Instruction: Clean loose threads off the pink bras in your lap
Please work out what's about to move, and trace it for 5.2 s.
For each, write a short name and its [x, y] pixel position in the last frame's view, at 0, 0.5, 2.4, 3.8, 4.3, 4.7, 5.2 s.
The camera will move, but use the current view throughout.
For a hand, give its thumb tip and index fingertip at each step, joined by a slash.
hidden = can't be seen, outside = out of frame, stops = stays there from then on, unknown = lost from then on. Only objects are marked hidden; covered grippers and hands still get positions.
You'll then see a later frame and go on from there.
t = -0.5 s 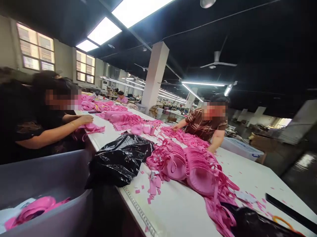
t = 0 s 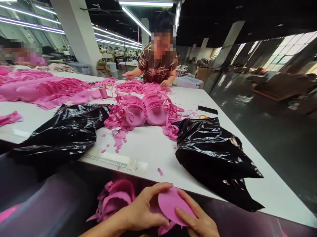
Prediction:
pink oval foam pad: [174, 205] [141, 208] outside hidden hidden hidden hidden
single pink bra: [116, 203] [116, 203] [116, 203] [114, 227] [115, 229] [113, 227] [112, 228]
left hand: [170, 227]/[171, 187] [140, 227]/[137, 205] outside outside [97, 236]/outside [96, 229]/[101, 230] [103, 228]/[105, 233]
right hand: [180, 222]/[170, 216] [150, 224]/[149, 198] outside [116, 211]/[115, 218] [116, 222]/[116, 225] stops

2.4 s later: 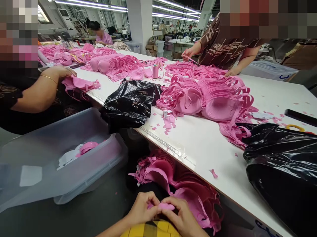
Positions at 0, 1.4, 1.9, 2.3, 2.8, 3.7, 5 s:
single pink bra: [161, 179] [155, 190] [156, 192] [154, 189] [155, 190] [156, 194] [156, 193]
left hand: [163, 209]/[157, 209] [146, 193]/[143, 197] [142, 188]/[144, 191] [140, 182]/[143, 185] [147, 185]/[147, 190] [147, 187]/[151, 189] [146, 191]/[148, 196]
right hand: [162, 209]/[160, 209] [155, 178]/[154, 183] [152, 185]/[153, 188] [154, 185]/[154, 189] [154, 185]/[155, 190] [153, 183]/[152, 188] [153, 192]/[152, 197]

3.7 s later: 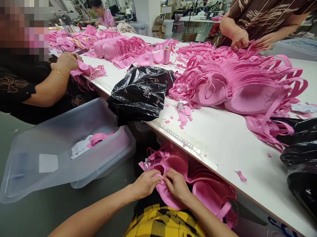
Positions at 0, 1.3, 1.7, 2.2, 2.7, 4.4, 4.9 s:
single pink bra: [169, 190] [169, 188] [169, 188] [169, 188] [172, 186] [172, 174] [173, 188]
left hand: [159, 181]/[162, 183] [158, 185]/[159, 189] [158, 186]/[159, 190] [157, 186]/[157, 190] [162, 188]/[163, 185] unknown
right hand: [164, 177]/[163, 182] [164, 186]/[163, 190] [164, 187]/[162, 191] [164, 187]/[163, 190] [164, 187]/[164, 191] [165, 180]/[165, 181] [167, 187]/[166, 188]

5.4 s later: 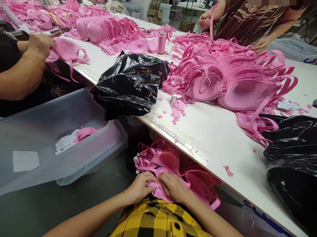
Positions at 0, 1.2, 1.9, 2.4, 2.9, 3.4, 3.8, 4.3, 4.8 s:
single pink bra: [166, 184] [175, 187] [174, 192] [177, 186] [178, 183] [179, 181] [181, 184] stops
left hand: [158, 187]/[159, 185] [165, 191]/[167, 191] [165, 192]/[167, 186] [169, 197]/[167, 192] [170, 194]/[165, 192] [170, 188]/[166, 187] [174, 190]/[171, 191] [171, 194]/[171, 196] [170, 196]/[169, 196]
right hand: [160, 182]/[160, 184] [167, 190]/[167, 196] [169, 189]/[170, 195] [169, 186]/[166, 192] [171, 188]/[168, 192] [173, 196]/[175, 199] [175, 197]/[173, 203] [176, 195]/[174, 201] [175, 198]/[175, 202]

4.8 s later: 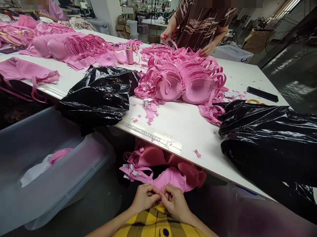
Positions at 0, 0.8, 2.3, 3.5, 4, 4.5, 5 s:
single pink bra: [169, 181] [170, 179] [171, 187] [171, 187] [168, 181] stops
right hand: [163, 195]/[163, 200] [162, 194]/[163, 200] [183, 192]/[180, 189] [178, 200]/[171, 186] [182, 182]/[181, 174] [171, 190]/[170, 195] [172, 193]/[170, 198]

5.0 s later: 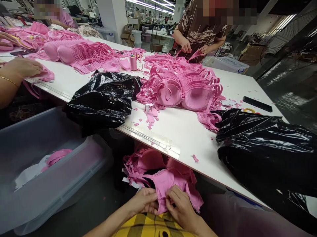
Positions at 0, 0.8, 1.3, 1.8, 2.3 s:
left hand: [159, 194]/[159, 200] [163, 196]/[155, 201] [157, 196]/[151, 195] [163, 188]/[155, 190] [164, 201]/[166, 193]
right hand: [170, 197]/[168, 203] [164, 199]/[162, 200] [160, 197]/[158, 200] [158, 201]/[158, 206] [169, 199]/[171, 205]

